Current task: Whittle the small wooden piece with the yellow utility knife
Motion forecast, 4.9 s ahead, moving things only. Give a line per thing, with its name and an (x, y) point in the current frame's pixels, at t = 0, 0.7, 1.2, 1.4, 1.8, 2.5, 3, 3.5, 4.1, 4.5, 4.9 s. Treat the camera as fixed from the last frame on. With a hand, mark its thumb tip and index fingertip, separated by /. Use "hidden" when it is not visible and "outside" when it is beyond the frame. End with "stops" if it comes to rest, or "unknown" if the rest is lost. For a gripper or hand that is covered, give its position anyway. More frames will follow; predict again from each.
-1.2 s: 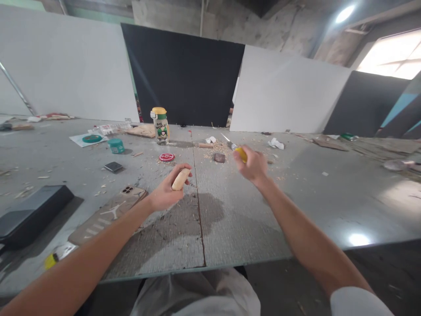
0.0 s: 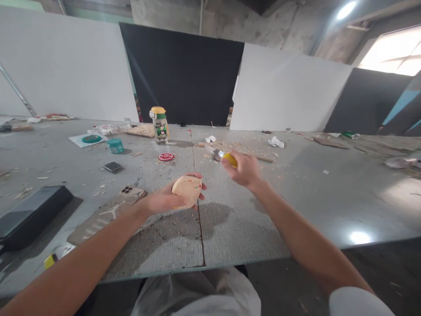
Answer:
small pale wooden piece: (187, 190) (184, 185) (183, 182) (184, 177) (184, 183) (182, 175) (177, 172) (179, 172) (181, 173) (178, 170) (178, 173)
yellow utility knife: (226, 157) (203, 178) (204, 179) (200, 183) (240, 146) (197, 179) (226, 156) (200, 178) (200, 176) (244, 149) (213, 162)
left hand: (189, 202)/(201, 177) (189, 199)/(199, 174) (190, 193)/(196, 169) (190, 191)/(197, 169) (188, 198)/(199, 174) (194, 182)/(196, 179) (189, 178)/(192, 168) (190, 177)/(190, 177) (193, 179)/(195, 173) (188, 177)/(189, 170) (185, 178)/(187, 170)
right hand: (222, 160)/(227, 163) (205, 177)/(211, 173) (200, 182)/(208, 181) (195, 189)/(204, 183) (231, 151)/(236, 157) (194, 183)/(200, 186) (224, 158)/(229, 164) (195, 183)/(205, 186) (195, 183)/(203, 184) (238, 149)/(242, 159) (212, 165)/(210, 167)

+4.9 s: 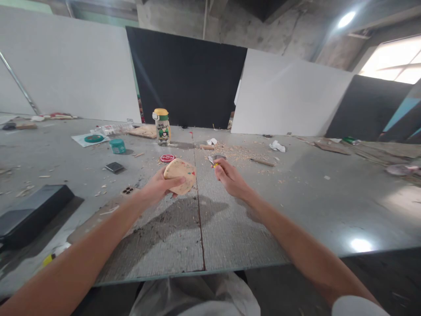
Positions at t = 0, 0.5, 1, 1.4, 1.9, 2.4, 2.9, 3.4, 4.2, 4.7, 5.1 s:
small pale wooden piece: (180, 176) (183, 176) (181, 173) (180, 174) (182, 176) (188, 184) (182, 177) (183, 174) (181, 181) (184, 175) (184, 173)
yellow utility knife: (215, 165) (212, 175) (211, 182) (213, 180) (215, 178) (243, 156) (212, 183) (219, 170) (209, 183) (202, 186) (205, 179)
left hand: (187, 181)/(189, 172) (189, 182)/(196, 175) (189, 178)/(191, 168) (189, 180)/(191, 168) (189, 181)/(192, 172) (190, 188)/(194, 177) (189, 183)/(191, 175) (188, 176)/(188, 170) (194, 189)/(191, 179) (196, 194)/(191, 176) (191, 190)/(190, 178)
right hand: (214, 168)/(212, 170) (201, 177)/(200, 185) (216, 185)/(219, 185) (219, 180)/(216, 177) (217, 178)/(219, 180) (241, 160)/(239, 159) (217, 183)/(214, 179) (209, 171)/(210, 180) (199, 184)/(211, 191) (197, 191)/(207, 190) (198, 184)/(210, 181)

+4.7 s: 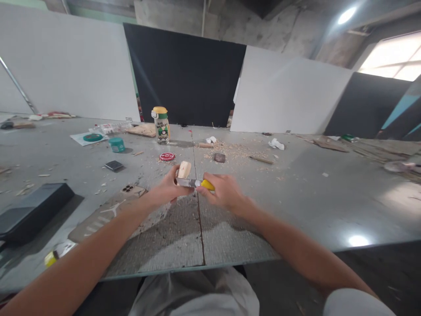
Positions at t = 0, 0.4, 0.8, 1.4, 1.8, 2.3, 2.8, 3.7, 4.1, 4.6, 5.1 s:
small pale wooden piece: (184, 172) (184, 170) (180, 172) (183, 172) (181, 173) (184, 173) (184, 173) (184, 171) (186, 176) (200, 174) (195, 182)
yellow utility knife: (202, 183) (205, 177) (225, 159) (201, 180) (233, 155) (205, 181) (206, 178) (205, 178) (211, 174) (217, 171) (207, 179)
left hand: (196, 191)/(191, 173) (191, 188)/(190, 175) (189, 185)/(185, 171) (191, 186)/(188, 169) (188, 189)/(184, 167) (190, 190)/(188, 168) (189, 190)/(187, 166) (188, 188)/(184, 164) (194, 191)/(183, 164) (140, 199)/(131, 178) (133, 207)/(117, 191)
right hand: (197, 188)/(207, 187) (198, 181)/(210, 178) (221, 160)/(225, 164) (196, 185)/(204, 183) (225, 157)/(229, 161) (200, 184)/(207, 186) (204, 179)/(211, 177) (201, 180)/(209, 179) (212, 164)/(212, 169) (208, 174)/(212, 178) (203, 184)/(201, 177)

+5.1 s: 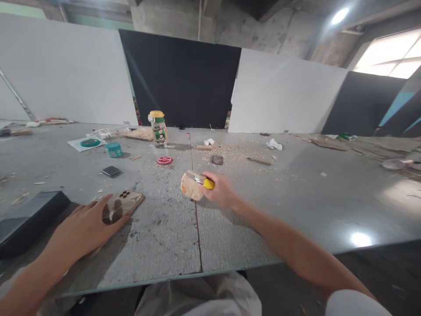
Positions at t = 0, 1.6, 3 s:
yellow utility knife: (205, 183) (196, 182) (203, 180)
right hand: (200, 188)/(198, 181) (196, 184)/(196, 187) (192, 184)/(196, 188)

